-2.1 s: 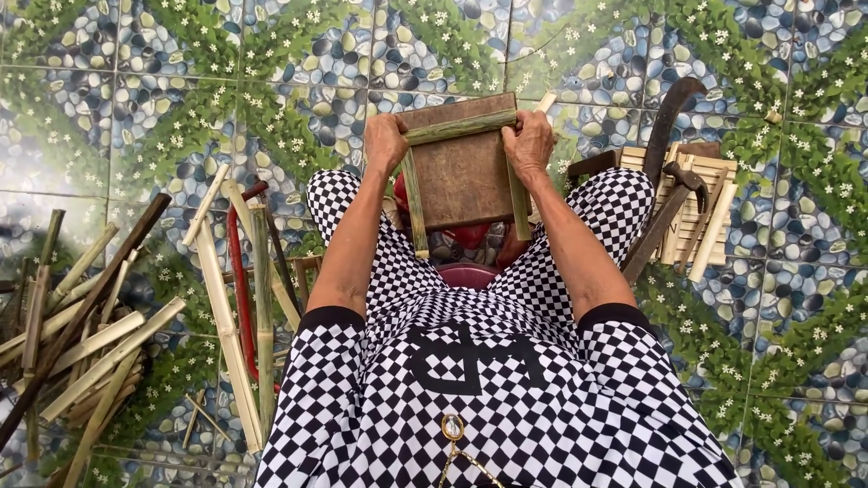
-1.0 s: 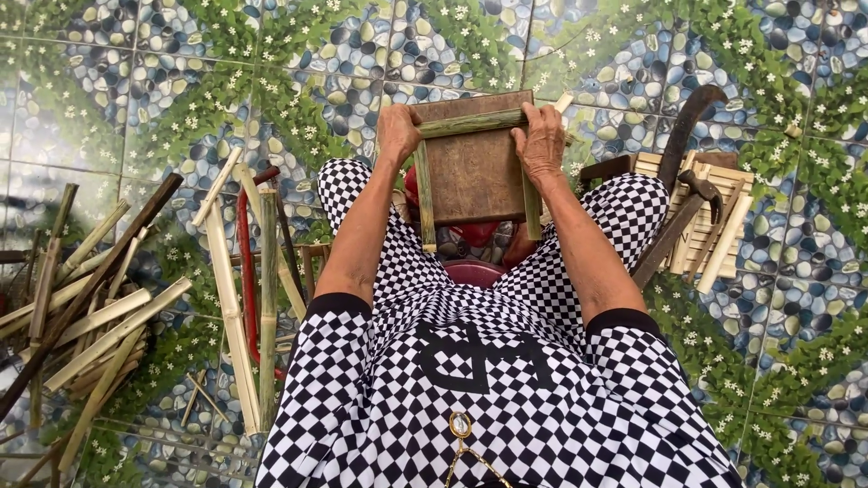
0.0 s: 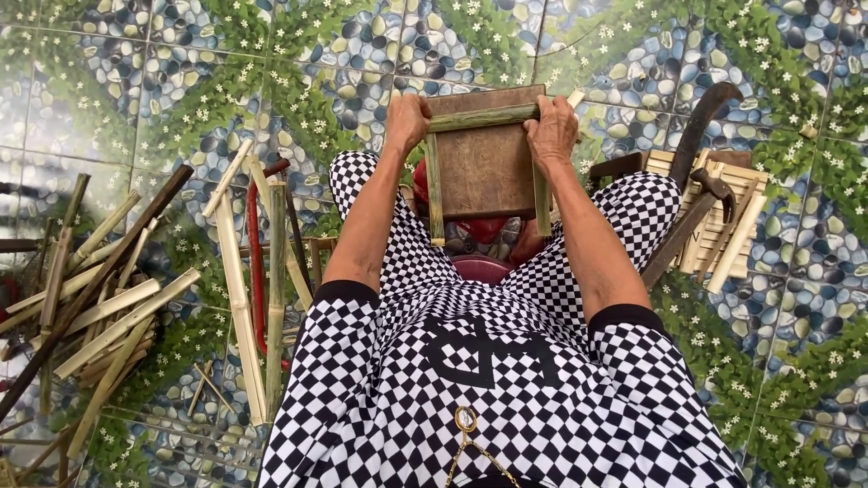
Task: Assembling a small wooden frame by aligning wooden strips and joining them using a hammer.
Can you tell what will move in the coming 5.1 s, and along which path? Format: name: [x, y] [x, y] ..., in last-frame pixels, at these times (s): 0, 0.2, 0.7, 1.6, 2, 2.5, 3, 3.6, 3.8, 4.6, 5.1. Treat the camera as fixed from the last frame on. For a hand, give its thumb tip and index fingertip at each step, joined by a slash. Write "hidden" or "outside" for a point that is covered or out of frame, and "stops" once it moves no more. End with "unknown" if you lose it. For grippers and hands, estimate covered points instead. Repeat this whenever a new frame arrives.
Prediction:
left hand: [425, 121]/[433, 117] [421, 119]/[433, 118] [418, 118]/[429, 118] [418, 120]/[429, 119] [416, 122]/[428, 120] [416, 126]/[426, 121] [417, 118]/[423, 121] [437, 118]/[438, 124] [443, 121]/[442, 125] [478, 124]/[479, 120] [484, 119]/[487, 121]
right hand: [526, 121]/[536, 102] [525, 121]/[532, 100] [525, 121]/[530, 102] [529, 120]/[528, 102] [528, 121]/[525, 98] [538, 111]/[523, 101] stops

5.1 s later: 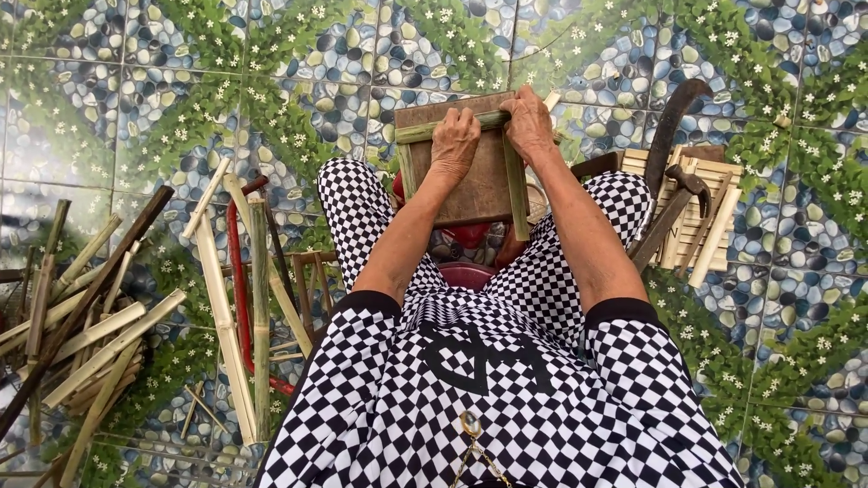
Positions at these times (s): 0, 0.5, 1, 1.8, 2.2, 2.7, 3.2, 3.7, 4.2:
green bamboo strip: [453, 126] [457, 132] [456, 133] [447, 137] [451, 139] [453, 141] stops
right hand: [515, 117]/[501, 110] [629, 109]/[627, 95] [706, 243]/[705, 233] [668, 246]/[669, 239] [673, 243]/[674, 238] [680, 245]/[676, 244] [677, 244]/[682, 247] [735, 246]/[742, 241] [532, 166]/[528, 172]

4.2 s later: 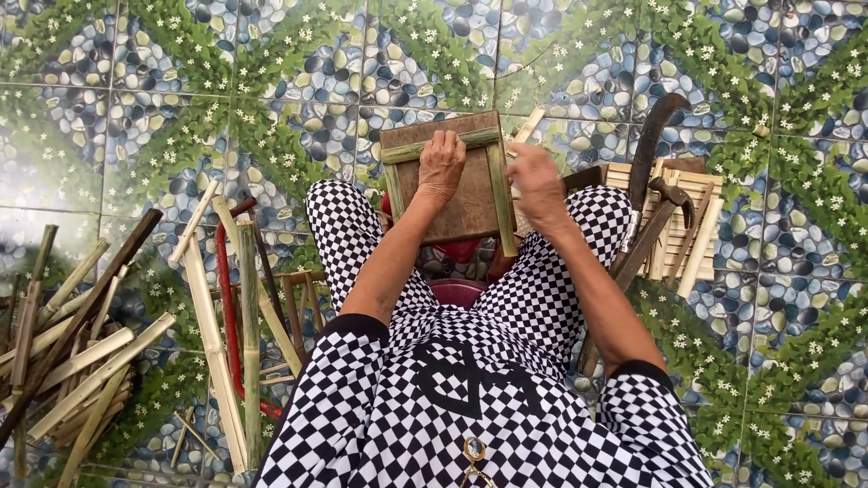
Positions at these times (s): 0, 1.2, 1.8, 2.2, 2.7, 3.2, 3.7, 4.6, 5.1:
left hand: [454, 142]/[454, 147] [468, 105]/[481, 113] [482, 135]/[490, 130] [492, 139]/[496, 136] [491, 141]/[495, 139] [491, 142]/[496, 140] stops
right hand: [514, 167]/[510, 173] [478, 177]/[474, 165] [510, 125]/[505, 124] [504, 139]/[502, 132] [502, 132]/[498, 132] [502, 133]/[498, 134] stops

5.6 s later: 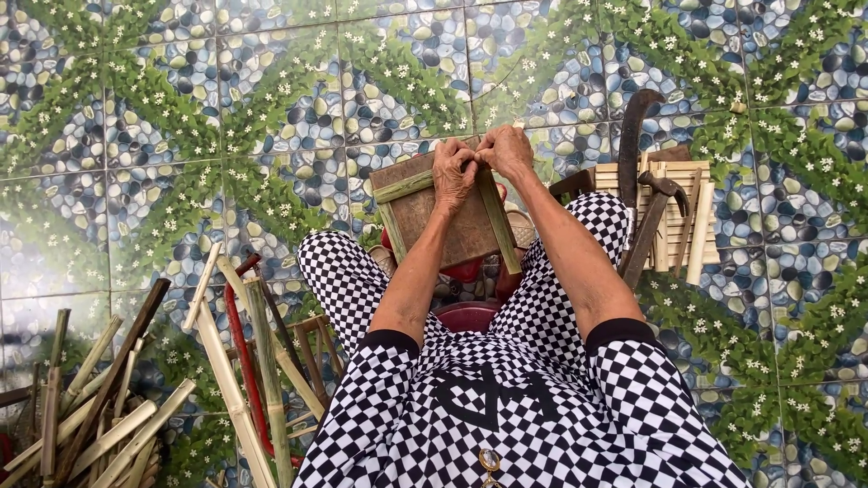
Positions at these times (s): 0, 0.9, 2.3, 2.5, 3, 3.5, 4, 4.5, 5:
claw hammer: [648, 228] [648, 228] [648, 228] [651, 230] [656, 230] [760, 193] [526, 203] [502, 190] [504, 191]
right hand: [485, 155]/[480, 153] [663, 195]/[668, 190] [652, 259]/[647, 271] [635, 243]/[637, 260] [634, 251]/[646, 263] [680, 210]/[730, 186] [514, 223]/[519, 211] [500, 226]/[510, 209] [501, 225]/[511, 208]

